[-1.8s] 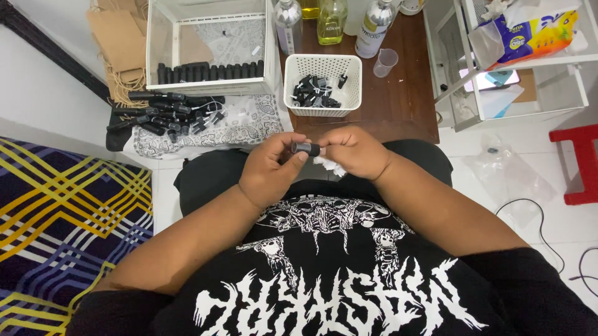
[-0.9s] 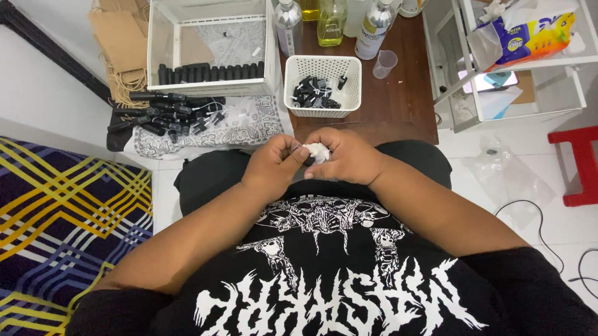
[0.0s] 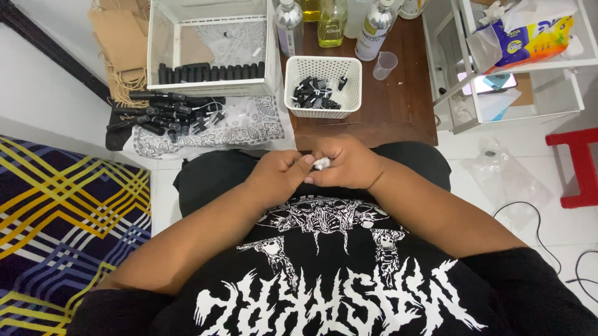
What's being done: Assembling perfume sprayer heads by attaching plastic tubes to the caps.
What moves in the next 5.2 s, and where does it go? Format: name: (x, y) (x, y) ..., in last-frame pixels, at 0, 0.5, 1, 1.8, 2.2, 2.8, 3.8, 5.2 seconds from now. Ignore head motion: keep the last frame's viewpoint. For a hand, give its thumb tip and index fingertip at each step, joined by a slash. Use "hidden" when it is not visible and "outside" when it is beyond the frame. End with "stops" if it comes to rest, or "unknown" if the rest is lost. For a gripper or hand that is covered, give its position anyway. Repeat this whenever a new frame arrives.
white tissue: (321, 163) (331, 143) (303, 152) (309, 148) (304, 147) (300, 150) (306, 155) (309, 159)
black sprayer head: (313, 152) (316, 148) (291, 165) (294, 169) (292, 173) hidden hidden hidden
left hand: (308, 154)/(304, 174) (252, 128)/(271, 147) (278, 134)/(289, 148) (295, 148)/(304, 141) (300, 151)/(298, 143) (303, 152)/(301, 144) (309, 163)/(305, 148) (313, 165)/(312, 150)
right hand: (303, 179)/(313, 168) (316, 158)/(321, 143) (299, 154)/(291, 150) (301, 151)/(299, 143) (309, 148)/(306, 142) (308, 149)/(307, 144) (311, 155)/(314, 151) (309, 161)/(311, 155)

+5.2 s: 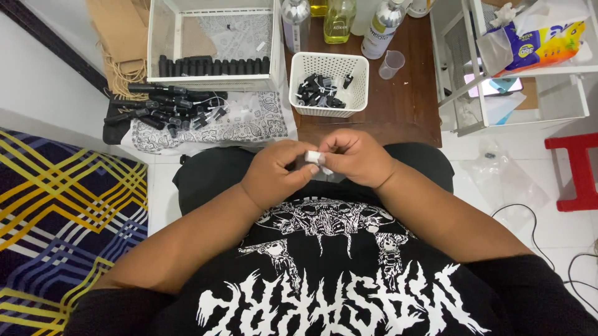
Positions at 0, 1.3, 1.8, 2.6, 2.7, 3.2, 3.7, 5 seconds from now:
white tissue: (316, 160) (314, 151) (316, 156) (312, 154) (313, 154) (310, 149) (318, 161) (310, 155)
left hand: (320, 166)/(320, 151) (314, 155)/(309, 163) (308, 154)/(306, 163) (306, 151)/(307, 164) (310, 149)/(308, 159) (302, 148)/(301, 142) (311, 159)/(313, 149) (305, 152)/(308, 152)
right hand: (315, 161)/(318, 156) (316, 151)/(320, 149) (316, 155)/(317, 152) (310, 155)/(311, 150) (313, 156)/(315, 149) (312, 151)/(314, 147) (311, 155)/(316, 151) (306, 152)/(309, 148)

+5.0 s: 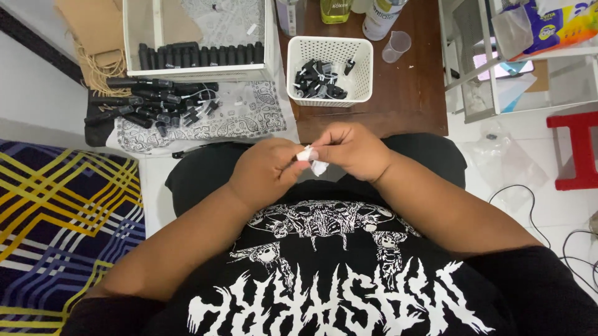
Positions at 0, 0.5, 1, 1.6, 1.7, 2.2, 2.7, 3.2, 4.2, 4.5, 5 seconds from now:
white tissue: (312, 160) (303, 152) (303, 151) (306, 164) (306, 165) (296, 168) (310, 171) (319, 152) (342, 123) (342, 126) (355, 131)
black sprayer head: hidden hidden hidden hidden hidden hidden hidden hidden (308, 82) (320, 76) (321, 119)
left hand: (308, 160)/(310, 157) (297, 147)/(302, 150) (289, 145)/(297, 156) (296, 158)/(300, 164) (308, 162)/(306, 158) (293, 164)/(294, 171) (301, 171)/(305, 159) (319, 150)/(315, 140) (316, 89)/(309, 68) (323, 79)/(314, 60) (323, 120)/(315, 108)
right hand: (308, 156)/(311, 152) (300, 153)/(300, 147) (304, 148)/(306, 146) (303, 161)/(308, 158) (304, 160)/(308, 157) (300, 169)/(297, 165) (303, 163)/(308, 164) (319, 145)/(317, 142) (342, 116)/(338, 113) (341, 119)/(338, 114) (359, 132)/(362, 115)

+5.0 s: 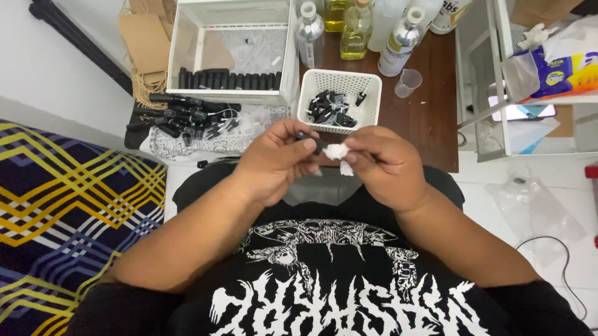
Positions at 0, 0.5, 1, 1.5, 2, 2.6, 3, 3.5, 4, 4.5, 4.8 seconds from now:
white tissue: (339, 156) (309, 186) (304, 194) (301, 192) (296, 187) (291, 188) (294, 186) (300, 171) (336, 153) (348, 164) (351, 163)
black sprayer head: (312, 143) (293, 173) (292, 183) (281, 184) (276, 178) (264, 160) (291, 172) (297, 172) (300, 149) hidden hidden
left hand: (312, 143)/(308, 132) (295, 170)/(288, 165) (299, 185)/(293, 175) (288, 190)/(287, 172) (281, 188)/(273, 163) (262, 161)/(268, 149) (289, 174)/(294, 161) (292, 165)/(299, 153) (302, 148)/(298, 142) (313, 106)/(299, 107) (249, 130)/(243, 124)
right hand: (343, 157)/(347, 142) (310, 186)/(311, 167) (307, 183)/(305, 174) (299, 182)/(297, 173) (295, 175)/(294, 167) (292, 177)/(288, 164) (297, 175)/(296, 167) (306, 160)/(302, 153) (336, 148)/(335, 145) (344, 159)/(344, 158) (347, 157)/(347, 156)

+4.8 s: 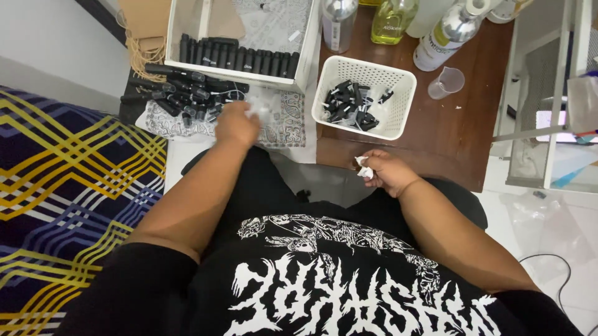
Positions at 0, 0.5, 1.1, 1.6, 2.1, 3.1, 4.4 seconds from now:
white tissue: (364, 168) (363, 170) (364, 141) (323, 157) (363, 150) (326, 170) (316, 159)
black sprayer head: hidden (242, 113) (255, 125) (279, 142) (316, 167) (300, 168) (307, 166)
thin clear plastic tube: hidden hidden (261, 98) (346, 122) (339, 159) (334, 137) (344, 123)
left hand: (256, 117)/(250, 109) (244, 116)/(240, 110) (256, 112)/(261, 114) (317, 147)/(310, 155) (318, 165)/(318, 170) (313, 171)/(312, 173) (311, 165)/(314, 156)
right hand: (361, 162)/(361, 159) (359, 163)/(360, 161) (362, 133)/(363, 128) (315, 155)/(317, 135) (367, 140)/(363, 138) (330, 159)/(330, 152) (326, 164)/(321, 147)

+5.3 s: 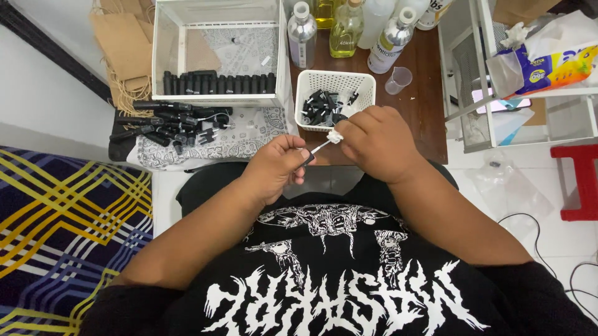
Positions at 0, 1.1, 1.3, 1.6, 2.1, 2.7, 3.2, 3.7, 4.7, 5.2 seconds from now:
white tissue: (335, 136) (328, 137) (347, 118) (340, 117) (341, 128) (352, 127) (326, 139) (323, 145) (316, 157) (328, 182)
black sprayer head: (306, 159) (313, 151) (313, 156) (302, 141) (310, 156) (298, 148) (305, 148) (290, 135) (302, 157) (316, 185)
thin clear plastic tube: (322, 145) (333, 113) (334, 142) (325, 112) (327, 143) (316, 115) (324, 116) (342, 99) hidden hidden
left hand: (308, 152)/(304, 145) (316, 153)/(312, 145) (318, 160)/(315, 151) (309, 146)/(302, 136) (318, 161)/(313, 149) (299, 146)/(299, 140) (300, 143)/(312, 145) (286, 133)/(291, 129) (311, 157)/(305, 153) (324, 189)/(321, 180)
right hand: (344, 138)/(342, 128) (328, 134)/(326, 134) (347, 113)/(344, 114) (343, 118)/(343, 125) (338, 124)/(338, 125) (353, 118)/(341, 116) (319, 120)/(315, 127) (340, 97)/(346, 98) (320, 164)/(313, 153) (325, 179)/(324, 178)

